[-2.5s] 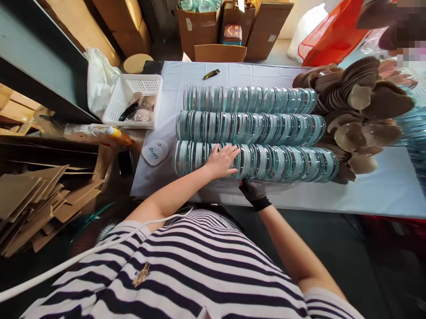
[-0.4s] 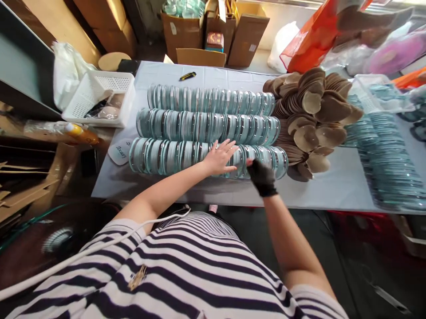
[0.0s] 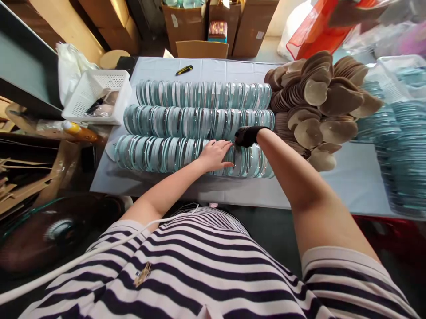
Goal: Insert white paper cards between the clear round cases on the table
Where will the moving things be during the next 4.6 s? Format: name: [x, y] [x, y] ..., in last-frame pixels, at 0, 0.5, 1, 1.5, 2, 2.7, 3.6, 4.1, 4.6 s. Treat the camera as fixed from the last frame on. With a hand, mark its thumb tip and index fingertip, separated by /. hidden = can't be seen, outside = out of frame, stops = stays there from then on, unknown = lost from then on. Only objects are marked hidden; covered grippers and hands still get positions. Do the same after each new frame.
stack of white printed paper cards: [112, 150] [112, 150] [112, 150] [112, 150] [112, 150] [112, 150] [112, 150] [112, 150] [127, 147]
left hand: [233, 163]/[232, 144] [232, 162]/[231, 144] [232, 163]/[230, 144] [232, 163]/[231, 143] [246, 167]/[247, 147] [245, 167]/[248, 147] [258, 171]/[266, 151] [137, 143]/[134, 131] [125, 158]/[119, 151]
right hand: [235, 144]/[236, 146] [239, 146]/[240, 145] [235, 145]/[235, 144] [234, 179]/[233, 177] [250, 149]/[252, 149] [248, 180]/[247, 180] [263, 186]/[261, 187] unknown

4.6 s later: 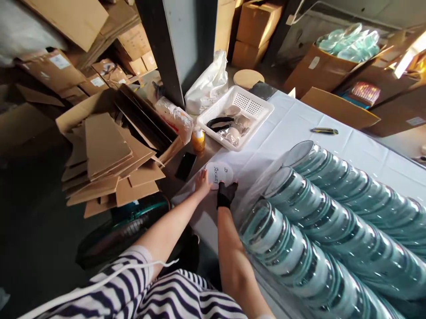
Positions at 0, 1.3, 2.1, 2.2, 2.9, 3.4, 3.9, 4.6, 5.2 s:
stack of white printed paper cards: [219, 175] [268, 260] outside outside outside outside outside outside outside
left hand: [210, 183]/[207, 170] [247, 235]/[253, 227] unknown
right hand: [221, 182]/[234, 180] [309, 311]/[304, 262] outside outside outside unknown

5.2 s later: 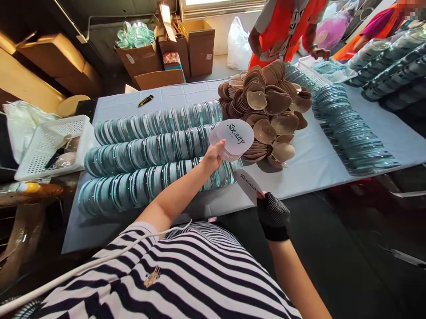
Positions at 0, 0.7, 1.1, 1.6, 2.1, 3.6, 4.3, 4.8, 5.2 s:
stack of white printed paper cards: [232, 139] [230, 142] [230, 143] [214, 142] [212, 144] [197, 144] [197, 145] [188, 158] [182, 147]
white printed paper card: hidden hidden hidden [248, 172] [226, 175] hidden hidden hidden hidden
white printed paper card: hidden hidden hidden hidden hidden hidden hidden [203, 159] [204, 192]
left hand: [224, 141]/[225, 137] [223, 143]/[224, 140] [227, 144]/[226, 140] [210, 145]/[208, 142] [207, 145]/[206, 143] [192, 147]/[191, 144] [195, 146]/[193, 144] [193, 162]/[193, 161] [176, 149]/[175, 147]
right hand: [258, 193]/[259, 195] [235, 180]/[232, 179] [256, 153]/[255, 150] [254, 183]/[259, 182] [229, 181]/[232, 181] [216, 192]/[220, 189] [210, 183]/[208, 185] [205, 170]/[215, 159] [209, 206]/[212, 199]

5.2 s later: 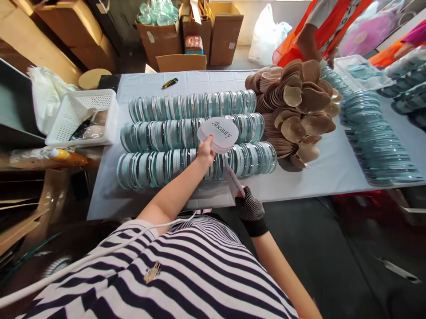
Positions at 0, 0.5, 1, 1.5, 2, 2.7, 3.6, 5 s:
stack of white printed paper cards: [218, 134] [216, 135] [218, 136] [210, 149] [203, 136] [203, 137] [194, 139] [187, 134]
white printed paper card: [234, 181] [227, 166] hidden hidden hidden hidden hidden hidden
white printed paper card: hidden hidden hidden [224, 150] [217, 185] [214, 166] hidden hidden
white printed paper card: hidden hidden hidden hidden hidden hidden [221, 146] [198, 166]
left hand: [212, 135]/[209, 133] [211, 136]/[209, 135] [214, 137]/[212, 135] [217, 150]/[216, 149] [196, 136]/[196, 133] [198, 138]/[197, 135] [193, 139]/[193, 137] [181, 135]/[180, 133]
right hand: [240, 195]/[241, 189] [230, 173]/[230, 175] [226, 173]/[222, 174] [230, 159]/[238, 147] [220, 193]/[224, 189] [213, 172]/[214, 174] [218, 163]/[224, 157] [198, 176]/[199, 179]

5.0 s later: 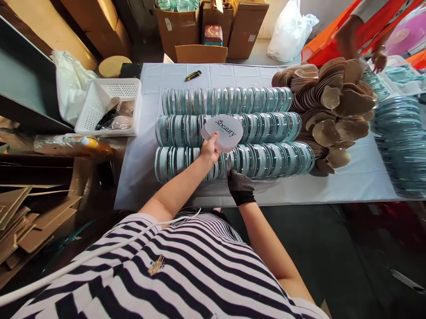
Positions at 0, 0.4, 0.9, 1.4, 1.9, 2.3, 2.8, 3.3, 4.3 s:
stack of white printed paper cards: [222, 132] [223, 133] [213, 141] [208, 134] [206, 135] [205, 135] [205, 134] [206, 136] [191, 137]
white printed paper card: hidden hidden [241, 147] [220, 168] [215, 165] hidden hidden hidden hidden
left hand: [217, 133]/[215, 131] [221, 133]/[218, 132] [217, 139]/[216, 138] [203, 134]/[200, 132] [201, 134]/[199, 132] [200, 135]/[198, 133] [199, 135]/[198, 132] [203, 135]/[202, 135] [183, 134]/[183, 131]
right hand: [230, 175]/[229, 179] [234, 165]/[233, 166] [241, 163]/[246, 156] [218, 180]/[221, 175] [216, 173]/[218, 176] [211, 168]/[208, 169] [217, 170]/[212, 177] unknown

